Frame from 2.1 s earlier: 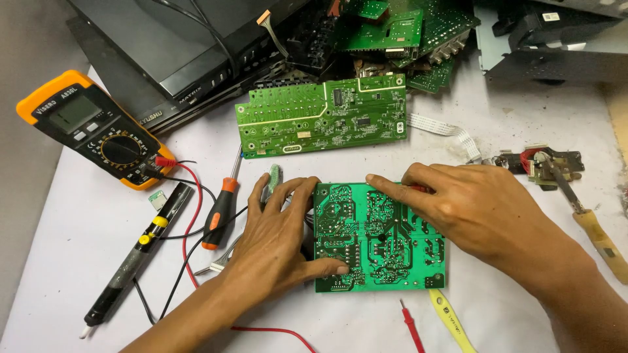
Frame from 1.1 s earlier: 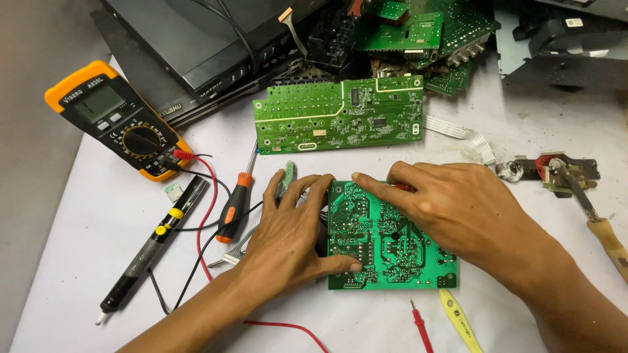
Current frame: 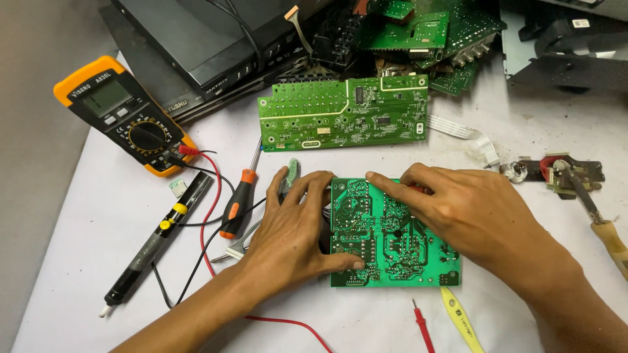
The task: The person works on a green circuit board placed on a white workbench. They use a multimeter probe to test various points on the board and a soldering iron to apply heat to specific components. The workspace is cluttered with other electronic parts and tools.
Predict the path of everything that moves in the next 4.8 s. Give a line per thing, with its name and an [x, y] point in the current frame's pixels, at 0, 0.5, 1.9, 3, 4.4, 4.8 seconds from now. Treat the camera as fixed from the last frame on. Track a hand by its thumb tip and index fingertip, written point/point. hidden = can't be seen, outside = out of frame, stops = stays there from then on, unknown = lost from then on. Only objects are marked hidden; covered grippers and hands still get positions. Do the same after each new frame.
small red-handled metal scraper tool: [419, 188] [418, 187] [400, 184] [386, 184] [375, 182] [398, 171]
right hand: [429, 195]/[373, 178] [432, 198]/[373, 177] [418, 191]/[357, 175] [402, 190]/[345, 173] [399, 192]/[336, 172] [406, 171]/[350, 154]

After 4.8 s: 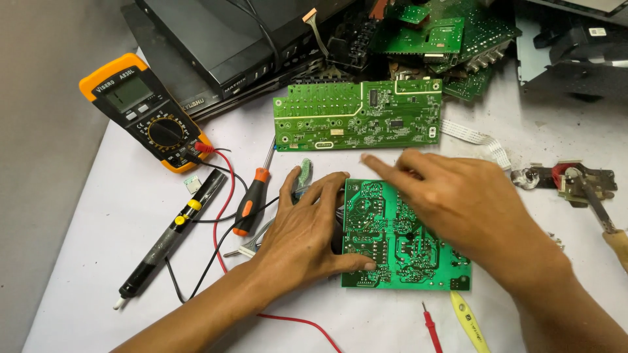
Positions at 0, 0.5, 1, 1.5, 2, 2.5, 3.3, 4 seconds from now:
square green circuit board: [406, 234] [409, 235] [409, 235] [408, 235] [406, 234] [407, 235] [419, 240] [407, 234]
small red-handled metal scraper tool: [412, 174] [434, 168] [418, 160] [509, 157] [546, 178] [494, 190] [491, 207] hidden
left hand: [373, 273]/[346, 181] [375, 273]/[347, 175] [372, 271]/[345, 177] [373, 272]/[346, 179] [370, 273]/[344, 179] [371, 270]/[349, 177] [391, 263]/[399, 207] [392, 300]/[414, 192]
right hand: [420, 174]/[365, 155] [439, 174]/[432, 162] [372, 180]/[405, 159] [465, 182]/[488, 174] [515, 188]/[517, 178] [468, 189]/[465, 190] [471, 203]/[460, 201] [500, 240]/[478, 204]

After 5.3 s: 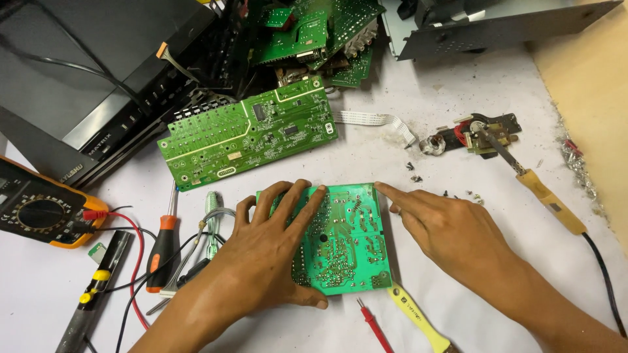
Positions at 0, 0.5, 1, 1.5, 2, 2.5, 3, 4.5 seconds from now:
right hand: [405, 214]/[379, 185] [409, 210]/[378, 183] [408, 208]/[373, 181] [406, 203]/[372, 182] [403, 201]/[371, 183] [403, 199]/[371, 182] [402, 200]/[372, 183] [412, 200]/[378, 182]

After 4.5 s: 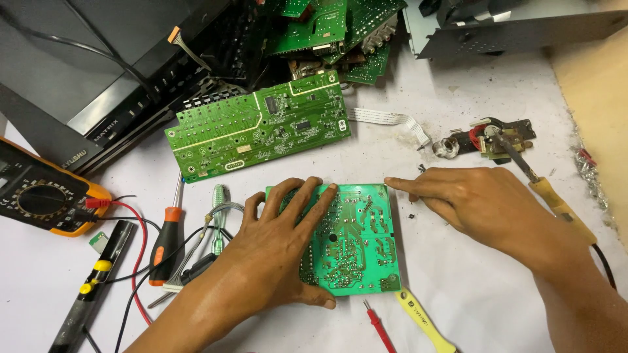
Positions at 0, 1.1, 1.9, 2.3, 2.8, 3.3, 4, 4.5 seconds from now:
right hand: [424, 203]/[390, 183] [424, 206]/[391, 184] [419, 204]/[388, 183] [416, 206]/[384, 184] [413, 206]/[380, 184] stops

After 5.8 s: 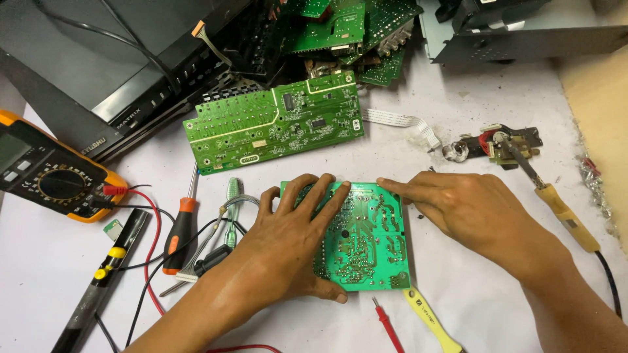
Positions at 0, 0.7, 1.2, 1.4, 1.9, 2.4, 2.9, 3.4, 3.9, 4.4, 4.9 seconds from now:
small red-handled metal scraper tool: hidden hidden [428, 175] [409, 177] [457, 153] [450, 182] [460, 198] [454, 200] [447, 202] stops
right hand: [414, 207]/[381, 183] [414, 206]/[377, 180] [411, 177]/[397, 152] [374, 189]/[382, 182] [426, 147]/[429, 168] [409, 193]/[404, 197] [453, 200]/[428, 190] [462, 208]/[421, 185] [448, 215]/[418, 186] [445, 214]/[421, 189] [442, 206]/[427, 192]

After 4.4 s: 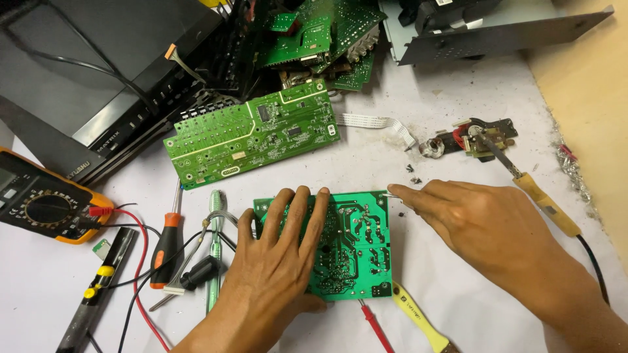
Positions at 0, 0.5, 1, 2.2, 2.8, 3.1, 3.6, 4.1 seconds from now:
small red-handled metal scraper tool: [420, 200] [418, 200] [412, 183] [435, 179] [433, 213] [438, 214] [393, 264] [378, 299]
left hand: [329, 310]/[322, 192] [328, 309]/[322, 192] [328, 309]/[323, 191] [326, 310]/[315, 190] [212, 245]/[209, 247] [242, 299]/[237, 295] [272, 322]/[303, 295] [268, 328]/[293, 303]
right hand: [419, 211]/[394, 188] [416, 203]/[400, 190] [411, 186]/[395, 170] [395, 174]/[415, 191] [422, 220]/[411, 197] [433, 223]/[422, 185] [408, 277]/[381, 255] [377, 308]/[348, 302]

